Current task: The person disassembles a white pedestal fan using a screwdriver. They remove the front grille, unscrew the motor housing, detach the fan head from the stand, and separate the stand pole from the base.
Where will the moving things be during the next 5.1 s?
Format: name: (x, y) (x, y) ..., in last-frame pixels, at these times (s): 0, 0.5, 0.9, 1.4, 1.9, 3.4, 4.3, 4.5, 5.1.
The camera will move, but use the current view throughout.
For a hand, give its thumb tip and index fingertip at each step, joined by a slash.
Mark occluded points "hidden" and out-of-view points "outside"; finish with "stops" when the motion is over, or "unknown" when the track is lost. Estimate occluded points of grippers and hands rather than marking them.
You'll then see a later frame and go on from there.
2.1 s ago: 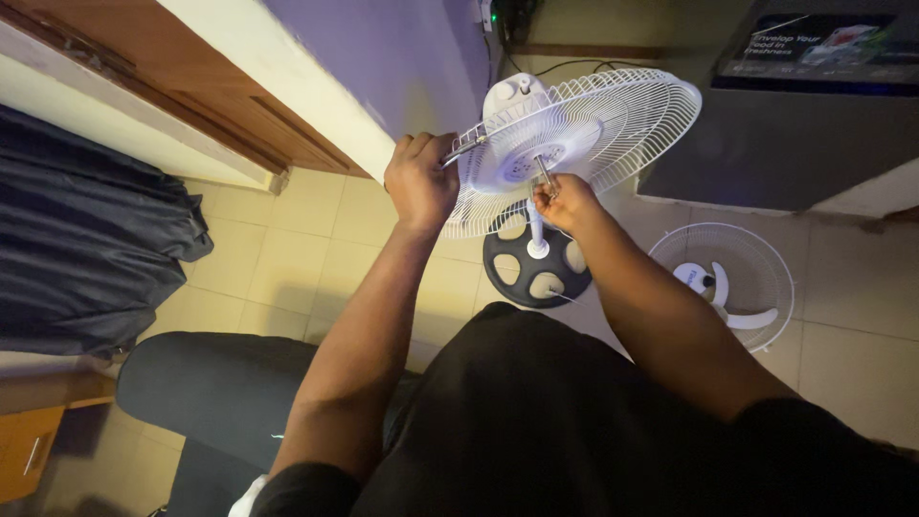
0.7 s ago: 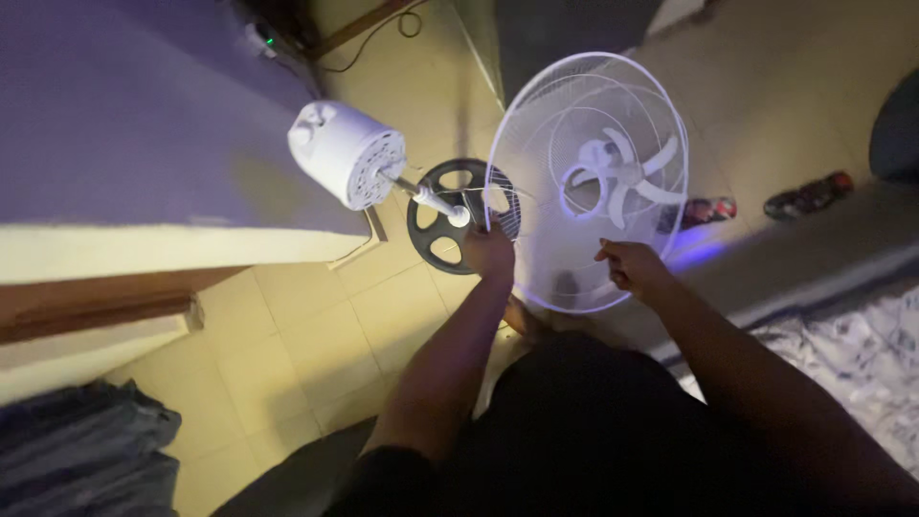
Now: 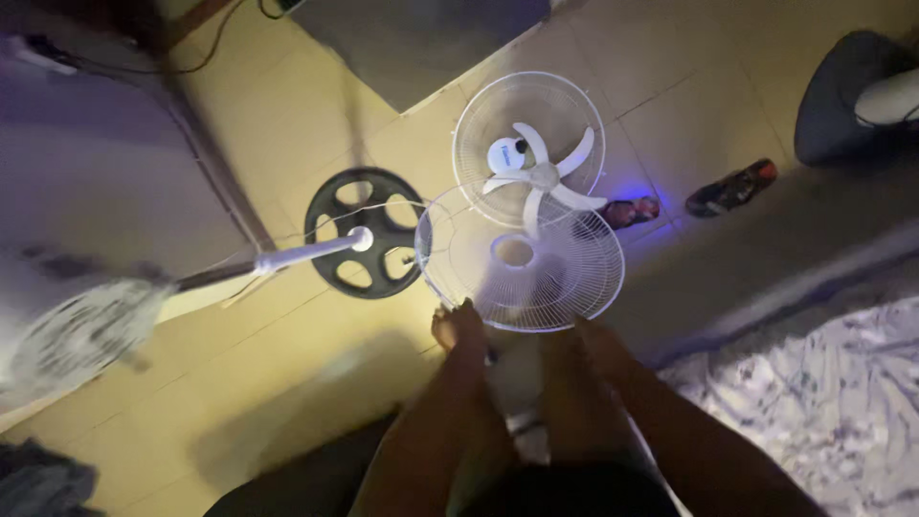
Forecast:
white wire rear fan grille: (518, 254) (547, 185) (539, 194) (534, 203) (536, 211) (483, 242) (502, 180) stops
screwdriver with black and red handle: (452, 313) (505, 276) (496, 312) (507, 284) (508, 298) (463, 342) (476, 260) (465, 273) (306, 360)
left hand: (466, 317)/(466, 315) (506, 242)/(493, 246) (506, 293)/(503, 298) (517, 276)/(523, 283) (513, 279)/(513, 278) (473, 332)/(461, 319) (479, 258)/(483, 253) (459, 270)/(464, 270) (268, 378)/(282, 356)
right hand: (570, 324)/(565, 333) (569, 259)/(571, 264) (555, 261)/(558, 266) (552, 277)/(552, 284) (548, 295)/(549, 299) (564, 232)/(566, 235) (492, 293)/(488, 289) (471, 304)/(469, 301) (327, 355)/(326, 364)

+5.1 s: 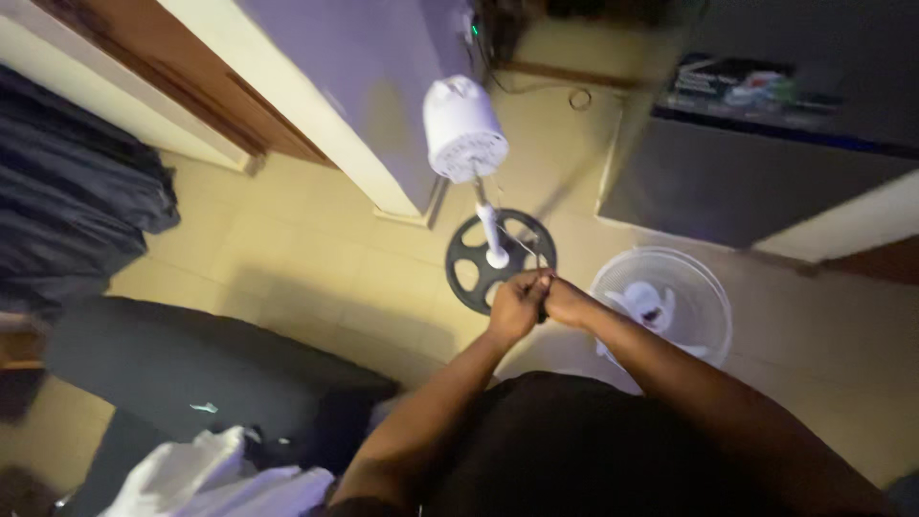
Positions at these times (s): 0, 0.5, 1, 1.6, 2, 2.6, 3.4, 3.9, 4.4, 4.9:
screwdriver with black and red handle: (541, 284) (493, 231) (548, 119) (532, 141) (527, 156) (478, 157) (487, 65) (486, 51) (466, 62) (461, 68)
white fan motor head on pedestal stand: (464, 129) (464, 129) (464, 129) (480, 112) (490, 127) (433, 132) outside outside outside outside
left hand: (551, 273)/(553, 270) (480, 223)/(485, 227) (442, 144)/(446, 155) (441, 131)/(455, 147) (439, 148)/(480, 156) (456, 211)/(455, 205) (442, 118)/(447, 111) (411, 56)/(416, 67) (395, 15)/(393, 21) (394, 6)/(387, 11)
right hand: (531, 294)/(525, 298) (491, 247)/(489, 251) (524, 115)/(534, 120) (516, 132)/(510, 143) (513, 168)/(504, 173) (461, 171)/(458, 170) (466, 82)/(455, 69) (465, 73)/(453, 69) (445, 82)/(443, 83) (442, 90)/(431, 85)

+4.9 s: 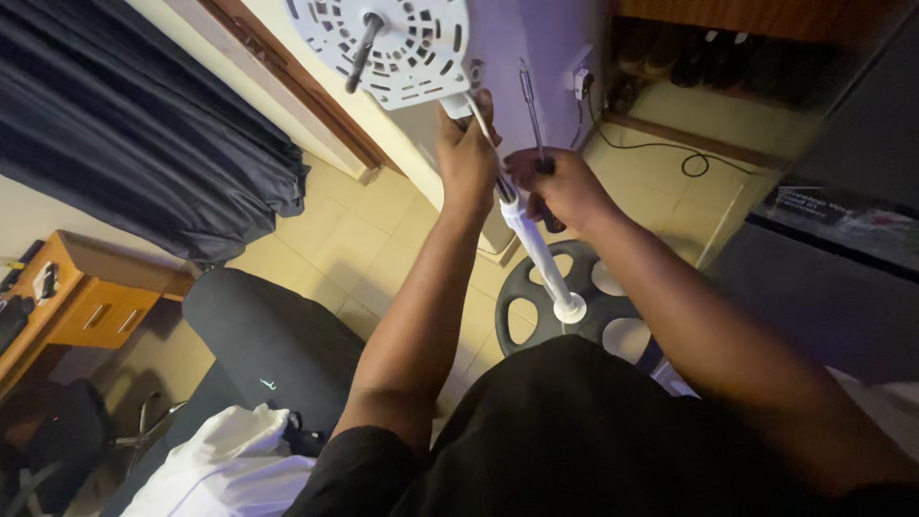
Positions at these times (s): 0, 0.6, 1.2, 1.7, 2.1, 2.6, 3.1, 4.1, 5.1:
screwdriver with black and red handle: (543, 158) (550, 211) (585, 170) (586, 163) (584, 163) (597, 122) (605, 94) (593, 116) (594, 170)
white fan motor head on pedestal stand: (388, 40) (477, 43) (534, 4) outside outside outside (565, 160) (561, 121) (392, 23)
left hand: (484, 96)/(477, 96) (524, 129)/(523, 120) (576, 50)/(562, 55) (564, 41)/(553, 44) (563, 32)/(557, 43) outside outside outside (439, 58)/(467, 55)
right hand: (517, 177)/(508, 168) (510, 204)/(515, 210) (547, 126)/(544, 143) (549, 120)/(547, 128) (554, 131)/(548, 130) (580, 58)/(567, 63) (590, 36)/(589, 44) (563, 56)/(569, 54) (614, 219)/(607, 163)

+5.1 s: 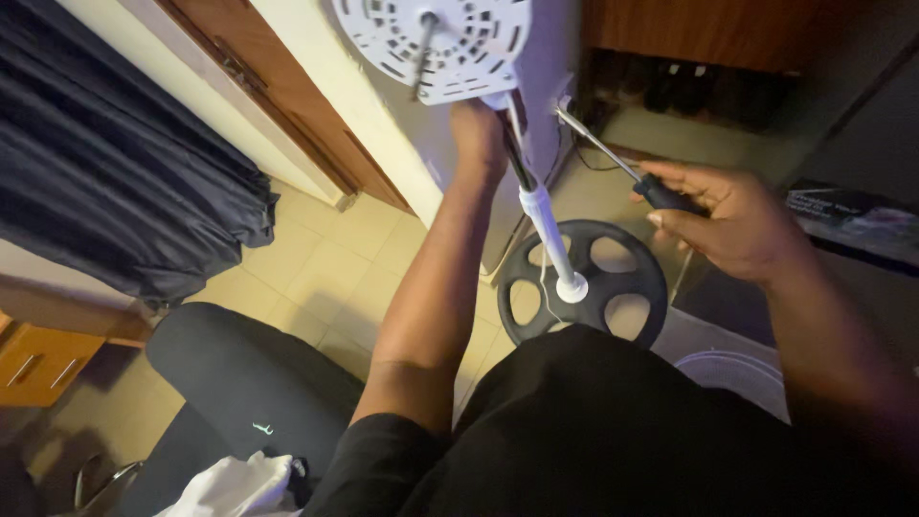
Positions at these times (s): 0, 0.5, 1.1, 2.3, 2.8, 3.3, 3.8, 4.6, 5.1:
screwdriver with black and red handle: (636, 178) (588, 191) (584, 196) (602, 205) (607, 213) (614, 225) (619, 244) (608, 269) (600, 279)
white fan motor head on pedestal stand: (434, 40) (430, 42) (446, 54) (473, 72) (482, 86) (493, 111) (518, 164) (524, 227) (519, 238)
left hand: (478, 75)/(504, 74) (475, 62)/(508, 60) (489, 86)/(518, 90) (485, 119)/(512, 128) (502, 132)/(522, 137) (509, 158)/(516, 156) (514, 203)/(519, 197) (527, 253)/(529, 244) (512, 275)/(514, 243)
right hand: (658, 223)/(646, 173) (604, 225)/(594, 182) (601, 227)/(586, 190) (615, 226)/(620, 227) (630, 240)/(631, 225) (637, 253)/(643, 231) (649, 257)/(647, 246) (644, 259)/(637, 263) (617, 291)/(614, 279)

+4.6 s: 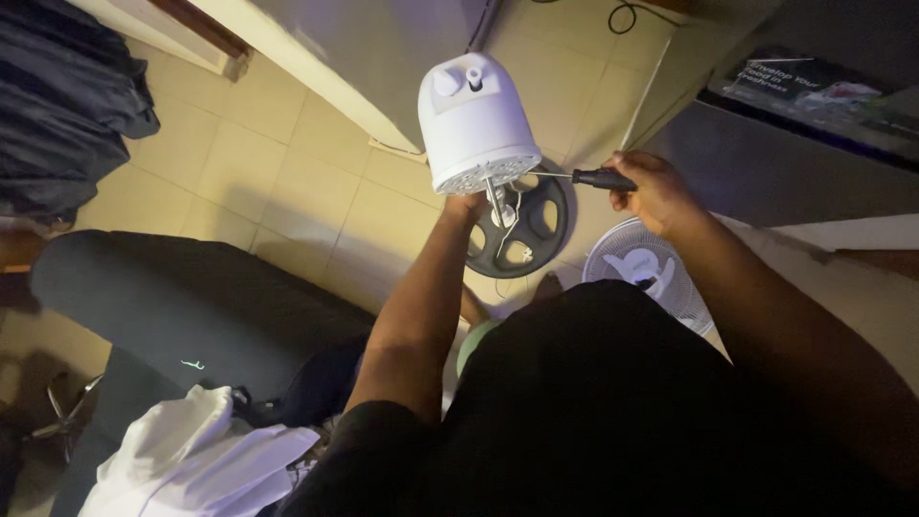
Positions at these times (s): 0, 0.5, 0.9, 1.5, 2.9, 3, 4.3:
screwdriver with black and red handle: (579, 177) (569, 189) (571, 193) (567, 182) (546, 148) (552, 147) (514, 153)
white fan motor head on pedestal stand: (477, 125) (472, 149) hidden hidden (475, 155) (480, 158) (466, 130)
left hand: (483, 159)/(485, 146) (469, 199)/(467, 155) unknown
right hand: (620, 163)/(612, 166) (589, 203)/(585, 187) (588, 201)/(583, 188) (585, 196)/(583, 180) (526, 180)/(519, 175) (526, 172)/(519, 169) (502, 170)/(502, 174)

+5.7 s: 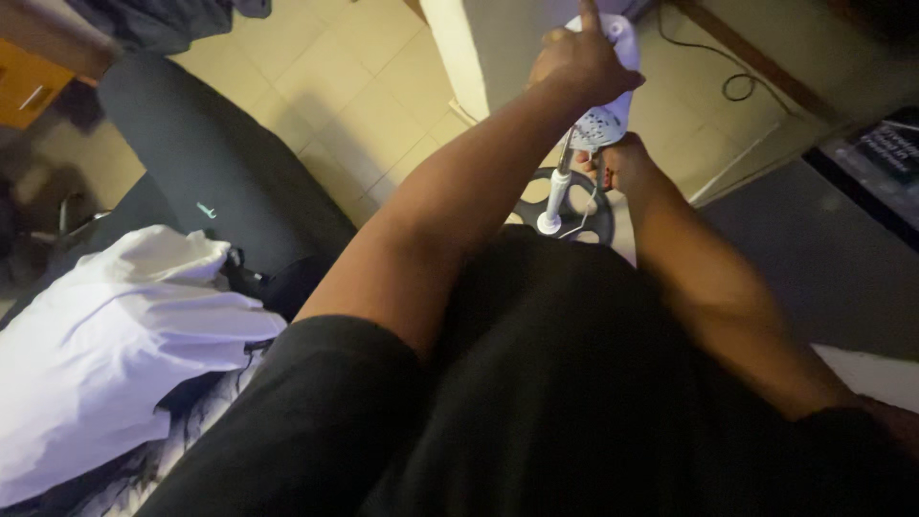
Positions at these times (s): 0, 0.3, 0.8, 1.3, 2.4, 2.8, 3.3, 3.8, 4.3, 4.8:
white fan motor head on pedestal stand: (603, 83) (605, 77) (605, 79) (597, 83) (592, 87) (595, 90) (587, 98) (591, 100) (588, 102) (596, 101)
left hand: (639, 86)/outside (641, 79)/(572, 1) (643, 77)/(569, 5) (638, 80)/(567, 6) (635, 84)/(561, 9) (636, 83)/(560, 13) (548, 68)/(574, 93) (547, 67)/(580, 94) (538, 72)/(587, 100) (545, 74)/(589, 97)

